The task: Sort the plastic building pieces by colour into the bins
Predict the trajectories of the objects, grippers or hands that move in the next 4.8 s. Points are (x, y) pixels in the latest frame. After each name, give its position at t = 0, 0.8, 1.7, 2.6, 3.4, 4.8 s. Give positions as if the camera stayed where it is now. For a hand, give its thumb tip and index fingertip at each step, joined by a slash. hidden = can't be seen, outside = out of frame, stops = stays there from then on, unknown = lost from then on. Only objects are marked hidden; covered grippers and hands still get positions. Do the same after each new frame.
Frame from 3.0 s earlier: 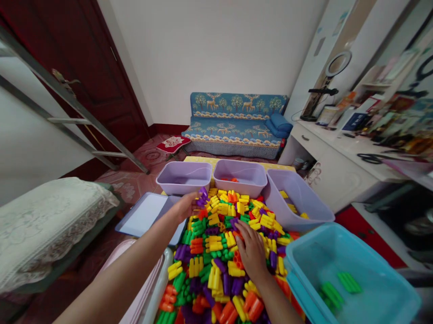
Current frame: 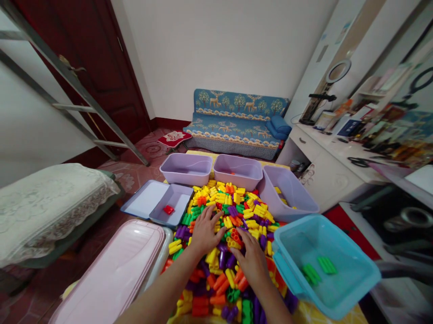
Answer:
orange building piece: (235, 237) (244, 232) (237, 230) hidden (237, 173) (237, 173)
right hand: (236, 247)/(236, 229) (246, 224)/(245, 226) (240, 232)/(236, 226) unknown

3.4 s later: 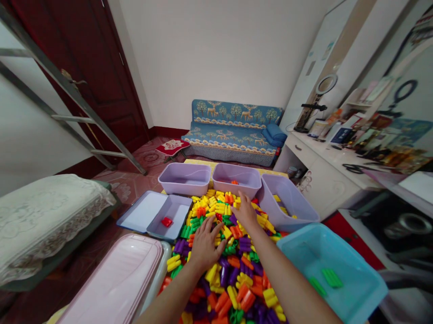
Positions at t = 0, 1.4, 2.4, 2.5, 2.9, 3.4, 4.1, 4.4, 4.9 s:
green building piece: hidden hidden (223, 219) (223, 220) (226, 235) (309, 242) (304, 251) stops
right hand: (234, 208)/(236, 196) (286, 211)/(282, 207) (224, 227)/(225, 216) (224, 227)/(223, 218) (226, 237)/(222, 231) (314, 247)/(295, 230) (233, 236)/(235, 224) stops

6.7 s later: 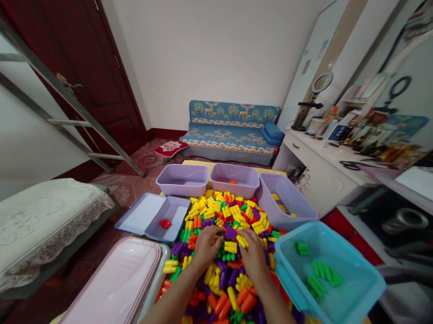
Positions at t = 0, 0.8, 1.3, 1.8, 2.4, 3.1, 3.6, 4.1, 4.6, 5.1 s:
yellow building piece: (242, 240) (242, 231) (233, 237) (239, 237) (256, 227) hidden hidden hidden hidden hidden
green building piece: hidden hidden hidden hidden (229, 256) (229, 256) (231, 258) (240, 240) (267, 231) (234, 233)
left hand: (222, 237)/(226, 232) (223, 237)/(226, 232) (222, 238)/(226, 232) (220, 228)/(226, 222) (220, 230)/(222, 220) (220, 230)/(221, 220) (219, 229)/(221, 221) (220, 229)/(222, 221) (220, 229)/(223, 222) (225, 236)/(225, 229)
right hand: (242, 242)/(237, 230) (236, 235)/(237, 232) (235, 235)/(236, 246) (243, 234)/(243, 239) (263, 218)/(262, 219) (238, 234)/(239, 226) (237, 266)/(225, 251) (245, 238)/(245, 238) (264, 236)/(266, 235) (233, 235)/(235, 233)

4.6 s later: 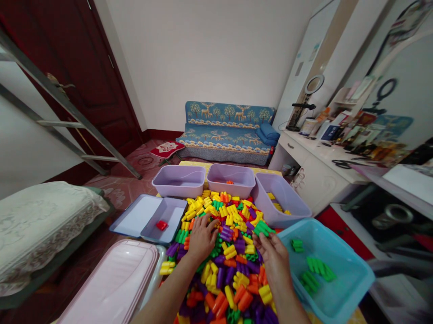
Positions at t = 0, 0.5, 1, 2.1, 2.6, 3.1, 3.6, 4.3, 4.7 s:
green building piece: (262, 229) (230, 232) (291, 232) hidden hidden hidden hidden hidden hidden
bunch of green building pieces: hidden hidden hidden hidden (209, 237) (210, 236) (214, 236) (216, 239) (245, 232)
left hand: (217, 229)/(220, 221) (221, 235)/(222, 229) (219, 228)/(220, 226) (201, 255)/(214, 240) (207, 235)/(202, 221) (207, 234)/(206, 228) (215, 237)/(213, 228) (213, 238)/(217, 222) (217, 246)/(218, 225)
right hand: (259, 234)/(262, 233) (230, 235)/(232, 232) (294, 234)/(284, 230) (222, 248)/(216, 233) (222, 251)/(217, 235) (221, 245)/(217, 241) (221, 238)/(223, 237) (217, 240)/(215, 233) (247, 229)/(247, 230)

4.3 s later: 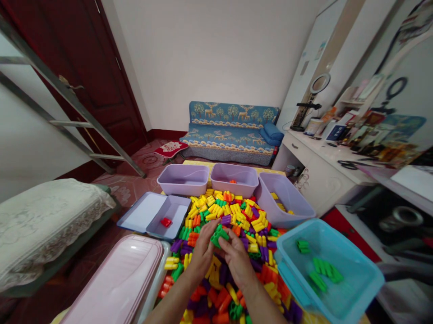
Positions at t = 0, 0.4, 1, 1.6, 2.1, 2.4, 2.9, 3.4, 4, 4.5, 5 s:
bunch of green building pieces: (220, 236) (248, 231) (317, 243) (306, 260) stops
yellow building piece: hidden hidden hidden hidden (232, 226) (227, 227) (224, 233) (276, 199) hidden hidden hidden
left hand: (217, 235)/(220, 220) (220, 244)/(221, 223) (215, 248)/(219, 224) (216, 248)/(217, 223) (218, 250)/(219, 223) (219, 251)/(219, 224) (216, 244)/(220, 228) (216, 244)/(220, 228) (216, 239)/(220, 228) (211, 233)/(215, 224) (213, 232)/(216, 225)
right hand: (221, 237)/(218, 231) (250, 227)/(250, 228) (325, 247)/(316, 234) (239, 222)/(241, 212) (231, 231)/(227, 219) (225, 234)/(224, 222) (226, 236)/(224, 227) (279, 200)/(279, 201) (241, 223)/(241, 221) (232, 232)/(229, 219) (230, 235)/(229, 221)

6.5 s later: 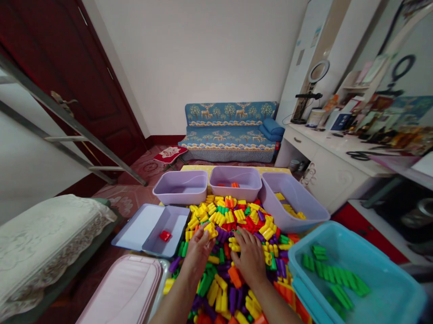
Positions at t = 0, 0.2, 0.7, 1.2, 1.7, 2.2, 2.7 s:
yellow building piece: (210, 230) (212, 231) (220, 233) (223, 239) (223, 244) (223, 244) hidden
left hand: (209, 229)/(208, 224) (212, 229)/(212, 224) (212, 224)/(208, 211) (222, 228)/(220, 222) (227, 245)/(225, 230) (228, 245)/(225, 230) (224, 231)/(222, 216)

